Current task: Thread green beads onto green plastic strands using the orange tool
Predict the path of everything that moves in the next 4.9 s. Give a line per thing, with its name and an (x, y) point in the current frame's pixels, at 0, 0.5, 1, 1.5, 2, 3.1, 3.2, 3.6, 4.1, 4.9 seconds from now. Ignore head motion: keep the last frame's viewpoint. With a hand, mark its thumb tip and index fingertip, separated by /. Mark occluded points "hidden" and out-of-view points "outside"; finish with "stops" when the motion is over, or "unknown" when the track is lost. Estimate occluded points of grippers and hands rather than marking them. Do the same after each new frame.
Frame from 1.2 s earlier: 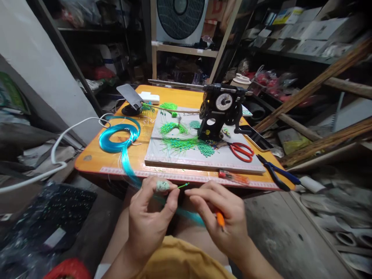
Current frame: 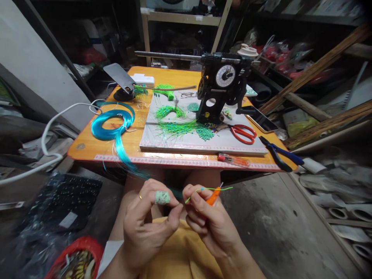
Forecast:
orange needle tool: (213, 197) (217, 204) (237, 180) (218, 210) (212, 213) (204, 228) (204, 231) (230, 209) (217, 208) (206, 207)
green plastic strand with bead: (201, 194) (191, 209) (175, 182) (183, 191) (185, 195) (175, 197) (175, 200) (199, 185) (206, 183) (197, 185)
red-orange lighter: (232, 160) (232, 160) (229, 166) (214, 200) (207, 200) (231, 162) stops
left hand: (175, 202)/(175, 208) (177, 202)/(193, 203) (168, 188)/(170, 188) (174, 196)/(178, 196) (176, 199)/(182, 201) (182, 208)/(181, 219) (183, 211)/(181, 222) (151, 206)/(149, 202) (148, 185)/(145, 189) (150, 187)/(147, 191)
right hand: (192, 195)/(188, 198) (192, 204)/(195, 230) (231, 168)/(226, 161) (218, 180)/(206, 210) (207, 181)/(199, 210) (198, 209)/(188, 205) (196, 212)/(187, 209) (202, 205)/(203, 203) (208, 200)/(203, 204) (191, 200)/(186, 206)

